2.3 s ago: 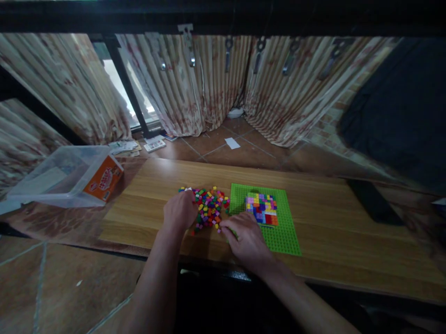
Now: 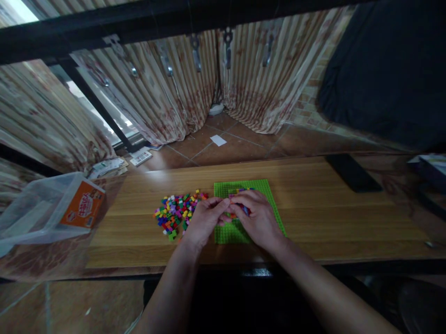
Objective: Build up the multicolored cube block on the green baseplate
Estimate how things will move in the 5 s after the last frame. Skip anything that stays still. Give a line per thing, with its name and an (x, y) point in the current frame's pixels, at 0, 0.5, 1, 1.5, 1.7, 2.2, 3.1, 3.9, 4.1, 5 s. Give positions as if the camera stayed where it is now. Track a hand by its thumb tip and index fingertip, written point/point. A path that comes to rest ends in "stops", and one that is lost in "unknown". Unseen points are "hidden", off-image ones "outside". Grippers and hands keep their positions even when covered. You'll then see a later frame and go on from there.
left hand: (233, 200)/(232, 208) (227, 203)/(229, 203) (233, 203)/(232, 201) (233, 202)/(233, 200) (234, 200)/(233, 201) (234, 200)/(232, 200) (186, 186)/(189, 191) (164, 203)/(164, 202) (174, 216)/(179, 214) (193, 219)/(197, 216)
right hand: (232, 204)/(227, 204) (240, 204)/(238, 206) (241, 202)/(241, 197) (241, 200)/(240, 192) (241, 199)/(240, 192) (241, 201)/(237, 193) (267, 177)/(266, 177) (207, 237)/(205, 240) (207, 230)/(204, 234) (208, 228)/(205, 233)

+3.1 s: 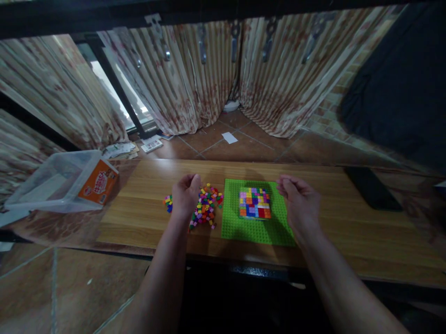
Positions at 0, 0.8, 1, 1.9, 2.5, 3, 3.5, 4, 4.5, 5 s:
small purple brick: hidden hidden hidden hidden hidden hidden (213, 196) (241, 198) stops
left hand: (200, 176)/(202, 183) (177, 190)/(177, 189) (184, 205)/(189, 203) (202, 210)/(205, 208) (187, 204)/(193, 201) (202, 198)/(207, 197) (212, 199)/(217, 202) (238, 202)/(241, 204) (241, 200)/(244, 199) (240, 200)/(243, 199)
right hand: (284, 179)/(282, 179) (214, 230)/(211, 232) (214, 223)/(211, 226) (216, 221)/(213, 225) (217, 221)/(214, 225) (217, 222)/(215, 227) (219, 221)/(215, 228) (264, 198)/(256, 198) (273, 192)/(267, 193) (247, 194)/(257, 182)

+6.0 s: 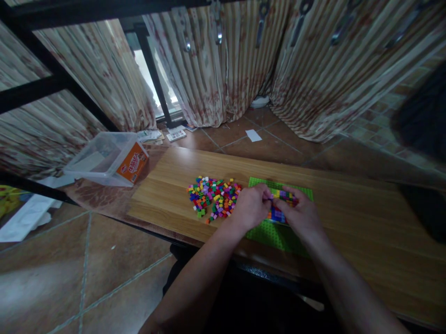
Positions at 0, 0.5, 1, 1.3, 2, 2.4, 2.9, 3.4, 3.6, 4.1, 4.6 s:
left hand: (266, 203)/(272, 200) (266, 202)/(271, 200) (218, 182)/(219, 184) (209, 188)/(210, 190) (205, 190)/(210, 190) (210, 192)/(214, 186) (205, 191)/(213, 188) (228, 197)/(235, 198) (228, 196)/(234, 199) (259, 199)/(264, 199) (266, 199)/(269, 202)
right hand: (274, 197)/(280, 189) (274, 198)/(279, 189) (286, 193)/(282, 187) (296, 187)/(290, 188) (295, 188)/(291, 191) (293, 188)/(288, 190) (291, 189)/(287, 190) (290, 190)/(286, 189) stops

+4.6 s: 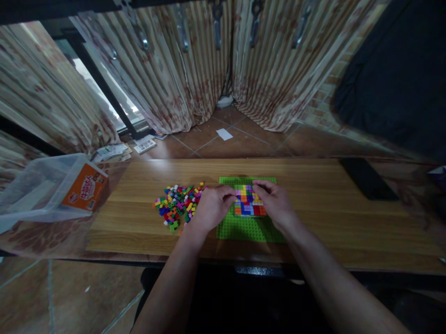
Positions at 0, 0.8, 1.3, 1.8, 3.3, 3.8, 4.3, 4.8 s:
small gray brick: hidden hidden hidden hidden hidden hidden (226, 200) (239, 199)
left hand: (234, 198)/(237, 200) (231, 199)/(239, 187) (230, 198)/(239, 185) (231, 198)/(240, 185) (188, 209)/(194, 209) (205, 209)/(213, 209) (224, 203)/(228, 207) (235, 201)/(239, 201)
right hand: (253, 185)/(251, 184) (253, 185)/(250, 183) (239, 191)/(245, 183) (238, 191)/(243, 183) (252, 183)/(250, 184) stops

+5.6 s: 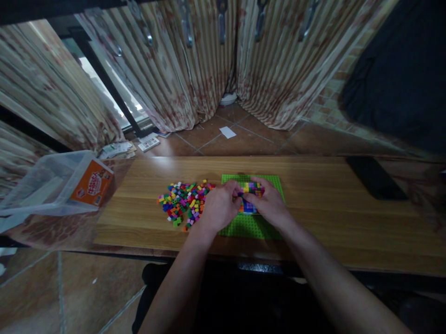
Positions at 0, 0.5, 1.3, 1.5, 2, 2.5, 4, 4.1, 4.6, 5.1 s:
left hand: (237, 198)/(241, 195) (230, 196)/(232, 195) (200, 202)/(208, 204) (203, 202)/(210, 204) (209, 201)/(210, 207) (233, 198)/(236, 201) (238, 199)/(239, 202) (238, 199)/(239, 203) (197, 191)/(202, 193) (195, 194)/(199, 193)
right hand: (245, 194)/(249, 179) (245, 193)/(248, 180) (248, 190)/(248, 182) (248, 190)/(247, 182) (249, 188)/(248, 182) (254, 182)/(251, 181) (241, 194)/(247, 182) (241, 194)/(247, 182) (248, 187)/(252, 181) (251, 184)/(252, 181)

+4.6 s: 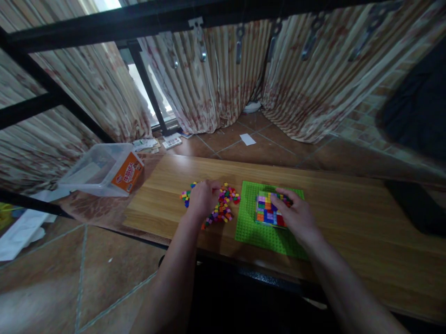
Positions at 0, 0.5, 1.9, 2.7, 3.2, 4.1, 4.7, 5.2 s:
small magenta brick: hidden hidden hidden (299, 193) (282, 206) stops
left hand: (219, 191)/(223, 194) (216, 195)/(219, 194) (236, 187)/(237, 186) (264, 194)/(262, 191) (261, 195)/(261, 192) (277, 205)/(264, 189) (277, 204)/(264, 190) (247, 185)/(244, 181)
right hand: (271, 196)/(274, 191) (274, 193)/(275, 190) (293, 183)/(288, 183) (300, 197)/(299, 196) (285, 209)/(284, 208) (288, 207)/(288, 203) (294, 202)/(293, 201) (308, 188)/(306, 192)

